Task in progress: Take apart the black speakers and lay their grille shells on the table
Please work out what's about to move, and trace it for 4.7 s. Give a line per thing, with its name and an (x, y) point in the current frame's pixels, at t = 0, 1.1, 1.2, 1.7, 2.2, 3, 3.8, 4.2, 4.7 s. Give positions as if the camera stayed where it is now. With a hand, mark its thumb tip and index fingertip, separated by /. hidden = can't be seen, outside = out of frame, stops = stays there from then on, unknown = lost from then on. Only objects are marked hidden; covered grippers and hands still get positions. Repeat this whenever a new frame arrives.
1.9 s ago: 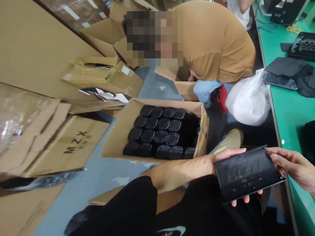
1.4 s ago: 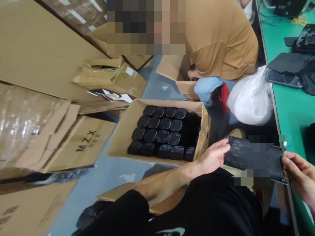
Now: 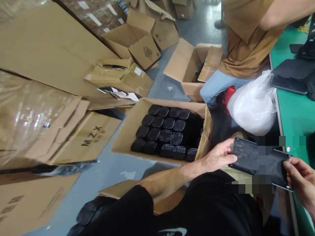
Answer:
left hand: (242, 161)/(243, 149) (240, 164)/(241, 148) (241, 165)/(241, 149) (240, 164)/(241, 149) (241, 166)/(241, 149) (239, 161)/(243, 147) (239, 160)/(242, 150) (240, 150)/(239, 150) (241, 150)/(239, 151)
right hand: (284, 163)/(287, 164) (281, 162)/(286, 163) (280, 162)/(286, 164) (279, 160)/(283, 163) (279, 160)/(283, 161) (279, 159)/(282, 161) (283, 159)/(282, 161) (279, 160)/(284, 161) (279, 155)/(282, 159)

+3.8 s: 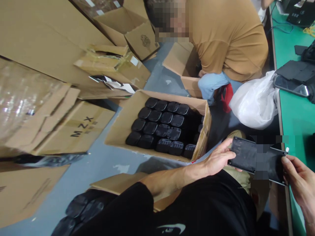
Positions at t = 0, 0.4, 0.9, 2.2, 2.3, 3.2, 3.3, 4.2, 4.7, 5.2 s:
black curved grille shell with mesh lining: (257, 160) (258, 160) (258, 161) (261, 164) (260, 163) (262, 158) (262, 158) (248, 163) (258, 151) (274, 148)
black speaker body with white logo: (312, 149) (312, 149) (312, 149) (312, 149) (312, 149) (312, 149) (312, 149) (312, 149) outside (281, 164)
left hand: (239, 158)/(241, 148) (240, 148)/(239, 148) (241, 148)/(239, 149) (243, 151)/(243, 151) (242, 151)/(242, 151) (241, 160)/(242, 151) (242, 162)/(242, 152) (244, 145)/(253, 161) (250, 134)/(275, 154) (275, 143)/(288, 136)
right hand: (281, 158)/(279, 161) (277, 159)/(281, 160) (277, 154)/(279, 159) (271, 153)/(273, 150) (282, 152)/(285, 147) (291, 165)/(287, 161) (291, 166)/(286, 160) unknown

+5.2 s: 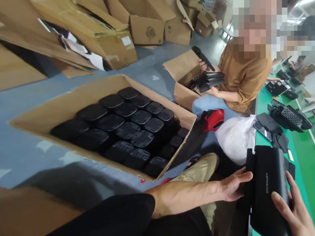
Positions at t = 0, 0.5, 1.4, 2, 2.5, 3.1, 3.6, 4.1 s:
black speaker body with white logo: (269, 190) (264, 185) (281, 170) (293, 192) (298, 176) (292, 192) (290, 190) (283, 192)
left hand: (251, 176)/(259, 172) (253, 177)/(260, 173) (263, 166)/(260, 152) (252, 166)/(268, 140) (252, 155)/(258, 156) (250, 175)/(257, 145) (256, 171)/(259, 146) (251, 175)/(254, 148)
right hand: (274, 186)/(284, 174) (267, 183)/(279, 170) (259, 190)/(290, 188) (275, 211)/(290, 192) (264, 188)/(288, 171) (276, 207)/(297, 187) (281, 203)/(286, 188) (284, 196)/(279, 184)

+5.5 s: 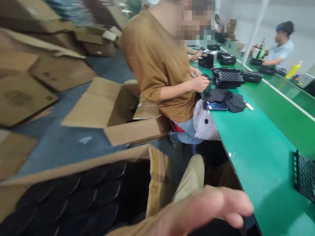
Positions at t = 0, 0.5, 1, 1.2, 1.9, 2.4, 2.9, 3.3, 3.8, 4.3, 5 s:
black perforated grille shell: (305, 176) (305, 176) (269, 164) (262, 162) (262, 162) (262, 162) (262, 162) (262, 162) (262, 162) (266, 162) (260, 163)
black mesh cloth sheet: hidden hidden hidden hidden (238, 98) (252, 104) (277, 115) (267, 144) (267, 160) (264, 164) (260, 164)

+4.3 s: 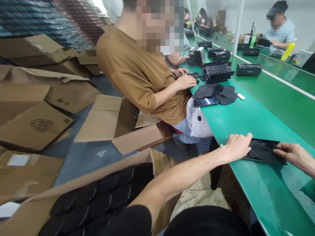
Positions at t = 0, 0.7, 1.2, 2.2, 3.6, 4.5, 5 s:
black perforated grille shell: (263, 151) (256, 152) (211, 167) (196, 181) (171, 205) outside outside
black mesh cloth sheet: (262, 153) (256, 153) (211, 167) (197, 181) (170, 205) outside outside
left hand: (251, 149)/(248, 142) (241, 140)/(237, 142) (188, 165)/(191, 162) (168, 189)/(174, 182) outside/(148, 219) unknown
right hand: (274, 150)/(278, 156) (269, 143)/(272, 148) (226, 155)/(233, 152) (207, 165)/(217, 158) (174, 181)/(186, 165) (129, 233)/(148, 220) (165, 203)/(167, 196)

